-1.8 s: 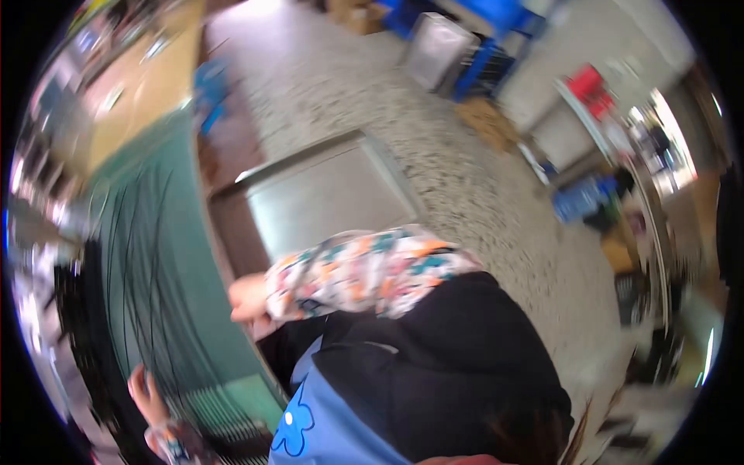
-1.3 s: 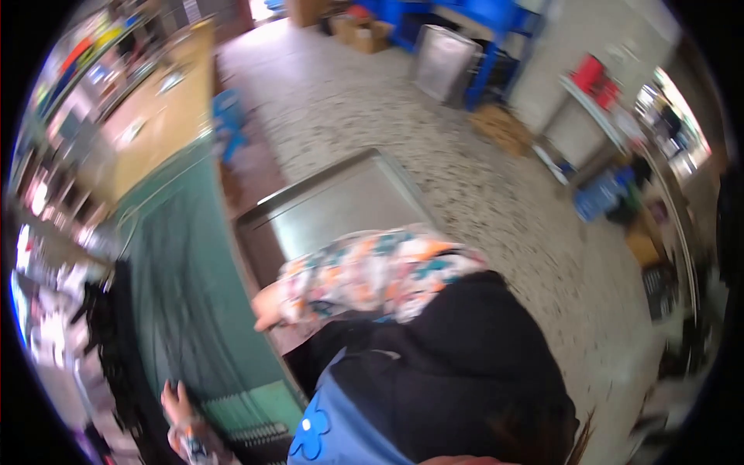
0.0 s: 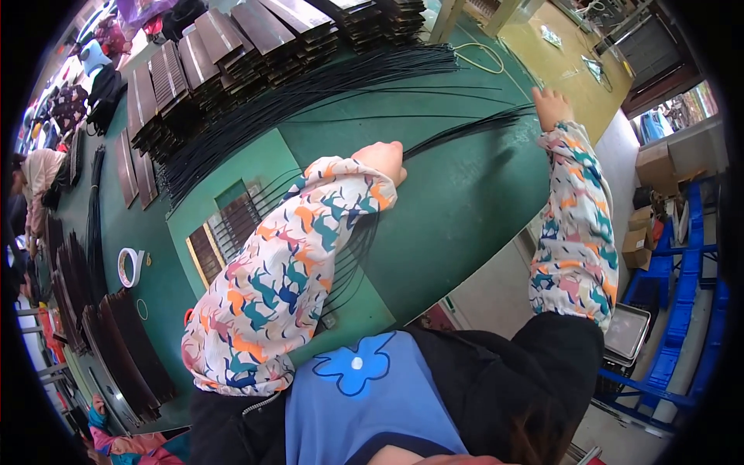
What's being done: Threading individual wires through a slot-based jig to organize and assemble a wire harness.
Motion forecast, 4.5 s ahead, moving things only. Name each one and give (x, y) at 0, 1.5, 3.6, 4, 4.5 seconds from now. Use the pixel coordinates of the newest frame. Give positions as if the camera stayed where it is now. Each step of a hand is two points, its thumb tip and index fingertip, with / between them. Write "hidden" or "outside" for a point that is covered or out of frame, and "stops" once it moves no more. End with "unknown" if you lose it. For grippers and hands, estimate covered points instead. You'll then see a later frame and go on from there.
black wire harness with brown strip: (409, 152) (342, 260) (336, 252) (328, 255) (337, 265)
green tape roll: hidden hidden (421, 171) (408, 142) (397, 118)
left hand: (396, 171)/(390, 164) (410, 152)/(395, 154) (416, 148)/(408, 148) (405, 143)/(399, 163) (426, 160)/(412, 170)
right hand: (522, 117)/(511, 99) (473, 92)/(463, 101) (419, 175)/(405, 147) (423, 174)/(420, 189) (387, 101)/(366, 83)

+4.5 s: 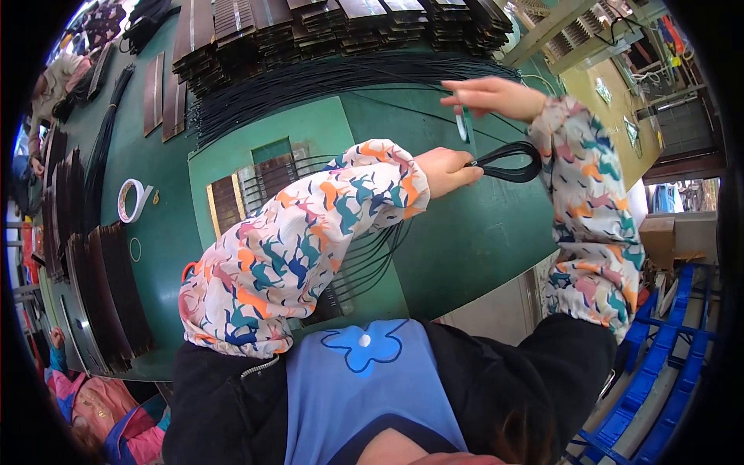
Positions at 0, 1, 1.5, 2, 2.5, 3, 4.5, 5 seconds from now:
black wire harness with brown strip: (372, 250) (371, 250) (335, 192) (329, 158) (338, 196) (341, 223) stops
green tape roll: (462, 123) (494, 232) (488, 250) (491, 231) (493, 215) (498, 229) (209, 400) (201, 390)
red-handled scissors: (187, 272) (187, 272) (187, 272) (193, 298) (513, 143) (497, 172) (361, 172) (361, 172)
small knotted yellow rubber band: (156, 196) (156, 196) (156, 196) (156, 196) (156, 196) (156, 196) (156, 196) (135, 224)
left hand: (481, 172)/(462, 176) (460, 182)/(455, 168) (427, 166)/(442, 185) (301, 154)/(316, 160) (484, 172)/(490, 181) (478, 185)/(489, 196) (190, 375)/(197, 373) (191, 372)/(193, 366)
right hand: (460, 105)/(439, 80) (515, 282)/(472, 242) (505, 260)/(494, 247) (209, 280)/(192, 284) (512, 154)/(492, 136) (505, 182)/(487, 169) (183, 197)/(180, 189) (143, 205)/(143, 200)

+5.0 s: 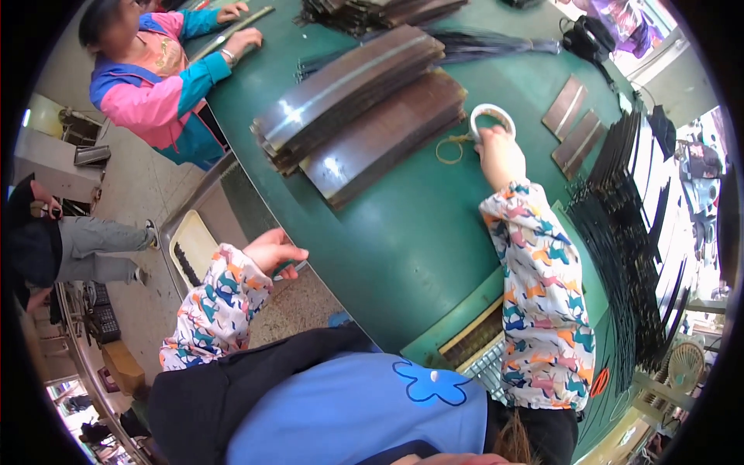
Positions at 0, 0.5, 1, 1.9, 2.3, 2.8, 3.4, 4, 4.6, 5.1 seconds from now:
black wire harness with brown strip: (498, 378) (498, 378) (498, 378) (498, 378) (538, 356) (537, 361) (576, 404) outside (462, 438) (466, 445)
white tape roll: (492, 123) (678, 206) hidden hidden hidden hidden hidden hidden hidden hidden
left hand: (306, 254)/(303, 243) (304, 255)/(309, 241) (303, 253)/(306, 239) (311, 248)/(306, 231) (428, 354)/(435, 323) (451, 384)/(497, 334) (450, 376)/(492, 308) (541, 456)/(574, 444) (524, 458)/outside (537, 351)/(554, 342)
right hand: (478, 139)/(480, 136) (687, 232)/(680, 201) unknown

